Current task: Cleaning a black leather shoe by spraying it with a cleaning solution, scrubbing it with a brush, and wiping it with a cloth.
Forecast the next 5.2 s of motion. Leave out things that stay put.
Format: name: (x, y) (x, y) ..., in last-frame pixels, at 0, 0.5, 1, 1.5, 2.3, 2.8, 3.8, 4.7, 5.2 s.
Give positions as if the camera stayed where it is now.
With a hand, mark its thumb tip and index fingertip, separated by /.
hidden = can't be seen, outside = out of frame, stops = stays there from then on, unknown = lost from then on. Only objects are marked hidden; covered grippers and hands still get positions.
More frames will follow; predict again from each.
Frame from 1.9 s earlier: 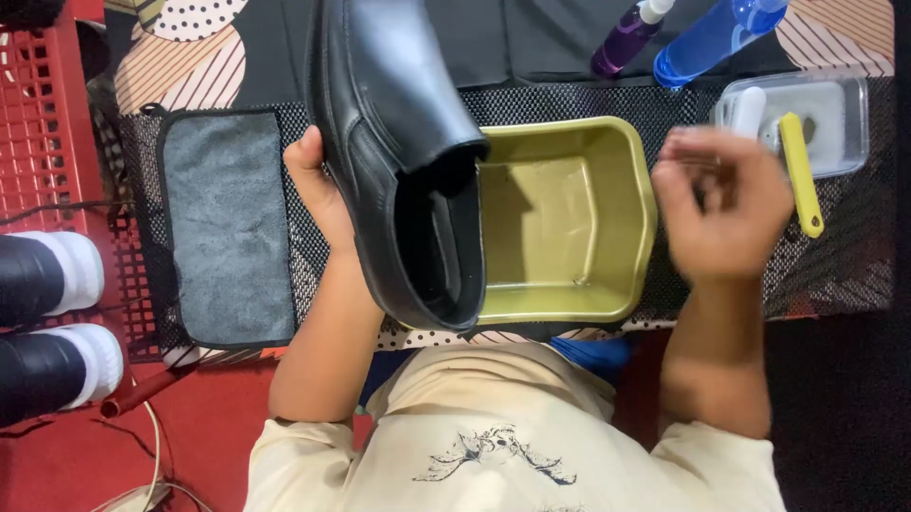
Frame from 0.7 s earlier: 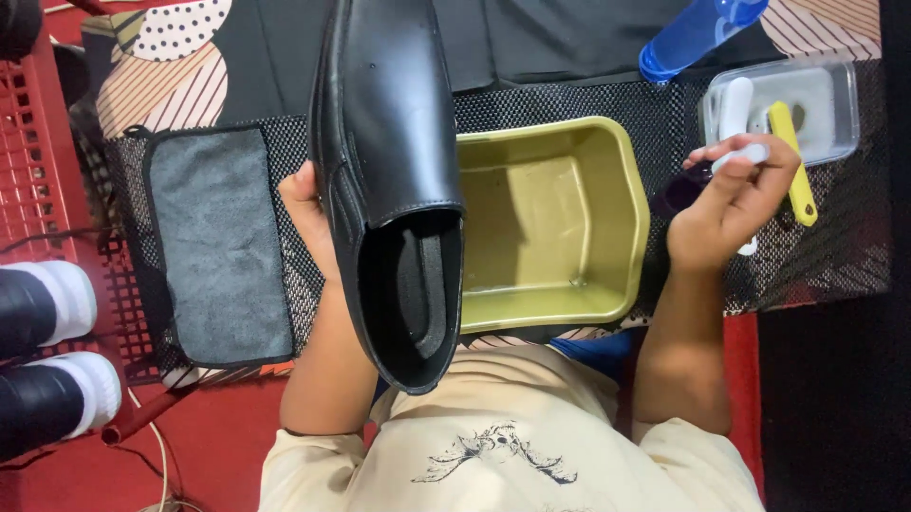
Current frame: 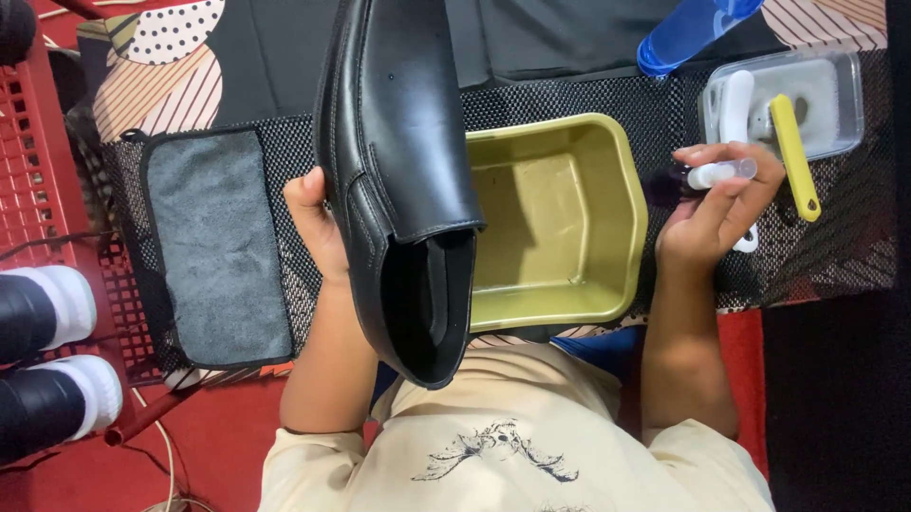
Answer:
shiny black leather shoe: (401, 182) (399, 182) (396, 181) (394, 168) (395, 169) (393, 165) (391, 152) (315, 171) (332, 185)
small purple spray bottle: (686, 179) (678, 188) (671, 187) (671, 187) (671, 187) (671, 187) (772, 195) (587, 266) (590, 269)
small clear bottle cap: (740, 169) (728, 175) (743, 214) (663, 212) stops
white brush with orange stripe: (737, 125) (737, 125) (737, 125) (737, 125) (744, 167) (769, 163) (756, 170) stops
left hand: (317, 170)/(361, 150) (316, 170)/(356, 143) (311, 172)/(353, 146) (308, 162)/(355, 152) (319, 166)/(368, 144) (320, 163)/(372, 140) (317, 155)/(371, 138) (326, 252)/(310, 171) (219, 245)/(266, 156)
right hand: (741, 179)/(727, 157) (730, 183)/(711, 163) (735, 213)/(746, 203) (656, 217)/(671, 231) (738, 207)/(754, 178) (764, 193)/(801, 173) (821, 204)/(811, 152) (606, 252)/(570, 191) (620, 256)/(580, 188)

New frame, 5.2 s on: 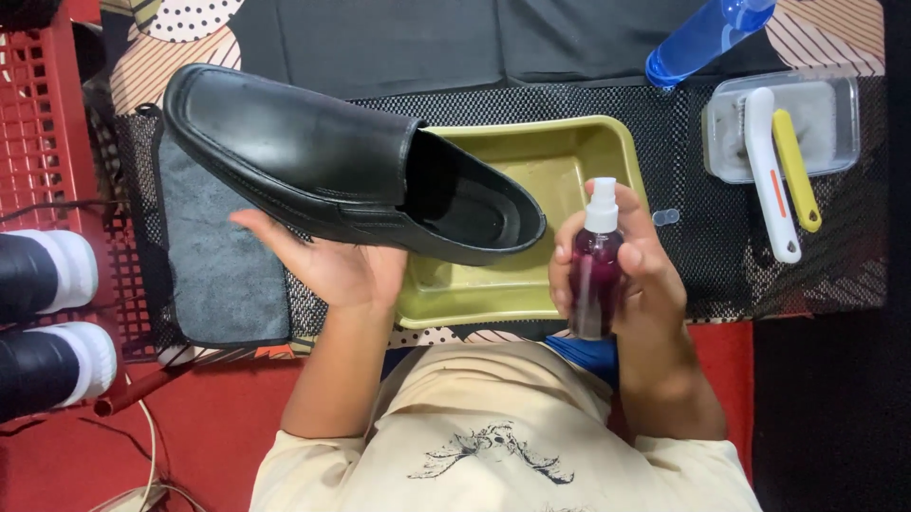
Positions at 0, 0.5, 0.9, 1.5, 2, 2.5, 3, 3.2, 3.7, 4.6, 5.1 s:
shiny black leather shoe: (353, 165) (363, 171) (357, 167) (361, 167) (380, 165) (415, 174) (414, 168) (412, 165) (431, 163) (441, 186) (430, 203)
small purple spray bottle: (596, 267) (644, 260) (631, 278) (635, 281) (661, 244) (677, 222) (690, 241) (678, 263) (631, 306) (648, 260) (616, 290)
left hand: (239, 216)/(293, 132) (255, 205)/(303, 143) (261, 202)/(314, 136) (265, 202)/(317, 136) (288, 213)/(338, 142) (331, 209)/(372, 164) (349, 204)/(373, 156) (364, 212)/(345, 145) (429, 220)/(353, 171) (295, 186)/(361, 134) (360, 149)/(431, 127)
right hand: (630, 250)/(593, 184) (625, 272)/(684, 182) (589, 265)/(621, 250) (611, 259)/(624, 262) (628, 210)/(653, 218) (630, 165)/(667, 197) (642, 230)/(740, 169) (624, 267)/(721, 207) (570, 308)/(608, 283) (607, 271)/(692, 194) (562, 299)/(604, 261)

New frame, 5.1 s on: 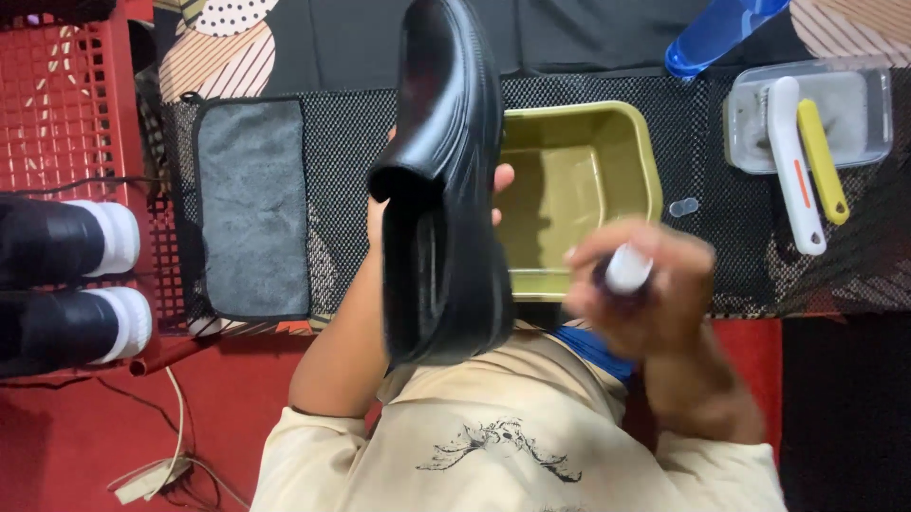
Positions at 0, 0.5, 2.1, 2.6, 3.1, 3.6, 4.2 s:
shiny black leather shoe: (441, 185) (444, 196) (556, 156) (511, 102) (496, 99) (483, 97) (490, 104)
small purple spray bottle: (623, 277) (631, 72) (673, 241) (694, 222) (573, 206) (813, 183) (700, 154)
left hand: (378, 132)/(444, 112) (396, 127)/(450, 107) (455, 229)/(458, 229) outside unknown
right hand: (564, 278)/(606, 240) (577, 159)/(538, 143) (579, 235)/(716, 169) (634, 214)/(725, 147) (564, 213)/(535, 183) (800, 164)/outside (682, 186)/(750, 139)

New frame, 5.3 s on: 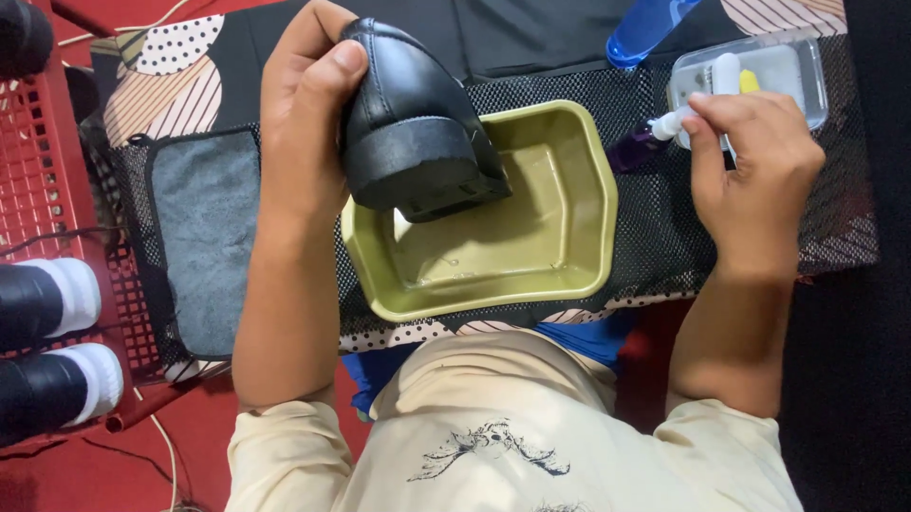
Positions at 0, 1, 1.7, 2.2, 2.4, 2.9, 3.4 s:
shiny black leather shoe: (420, 125) (413, 144) (431, 310) (417, 321) (445, 317) (360, 192) (347, 205)
left hand: (354, 50)/(351, 72) (366, 89)/(379, 87) (416, 365)/(423, 352) (402, 430)/(413, 413) (413, 483)/(412, 455) (422, 335)/(389, 271) (296, 266)/(179, 144)
right hand: (692, 107)/(690, 103) (667, 139)/(698, 96) (573, 214)/(574, 213) (481, 258)/(497, 250) (470, 249)/(483, 255) (422, 193)/(398, 178) (360, 174)/(351, 177)

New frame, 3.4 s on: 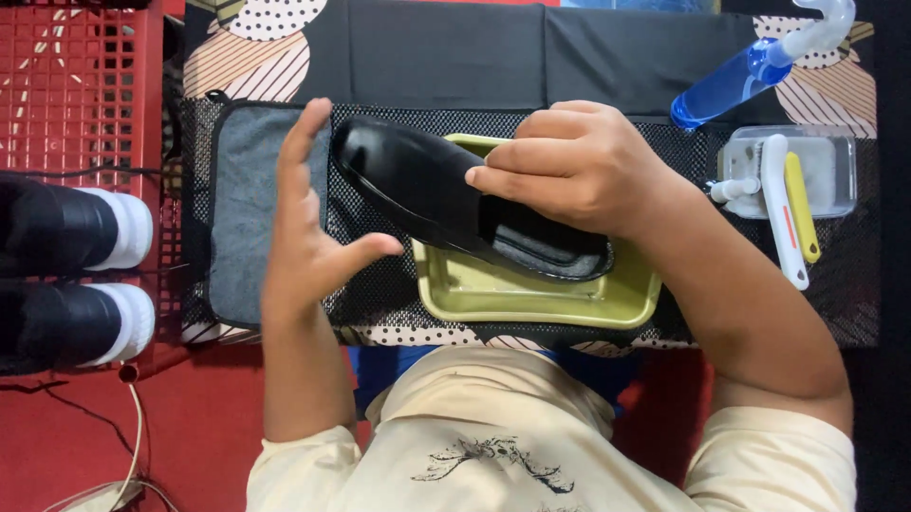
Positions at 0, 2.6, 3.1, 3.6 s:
shiny black leather shoe: (467, 199) hidden hidden (123, 119)
left hand: (397, 247)/(317, 111) (202, 169)/(146, 139) (199, 170)/(140, 140) (210, 173)/(147, 139)

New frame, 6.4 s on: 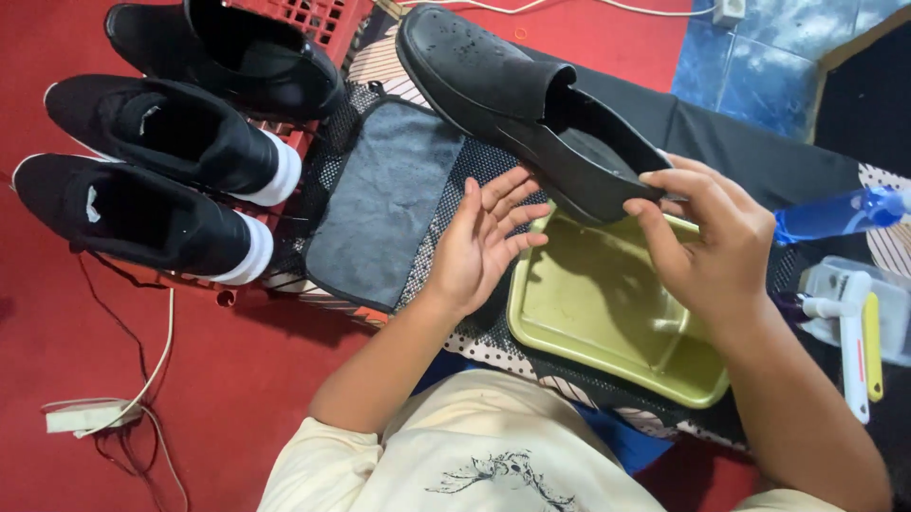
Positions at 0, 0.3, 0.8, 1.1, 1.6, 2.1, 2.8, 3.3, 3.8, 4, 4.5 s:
matte black loafer with droplets: (534, 121) (597, 170) (604, 233) (599, 240) (594, 243) (606, 243) (594, 255) stops
left hand: (469, 181)/(524, 171) (537, 245)/(585, 234) (598, 310)/(607, 299) (589, 335)/(609, 295) (524, 320)/(537, 281) (522, 256)/(516, 175) (523, 286)/(526, 200) (561, 293)/(558, 210) (561, 293)/(551, 213) stops
right hand: (635, 194)/(651, 181) (701, 273)/(726, 263) (708, 300)/(720, 301) (701, 303)/(710, 296) (704, 301)/(706, 288) (728, 301)/(711, 297) (733, 299)/(714, 293) (664, 291)/(661, 301) (634, 297)/(666, 283) (637, 297)/(661, 291) (669, 288)/(652, 299)

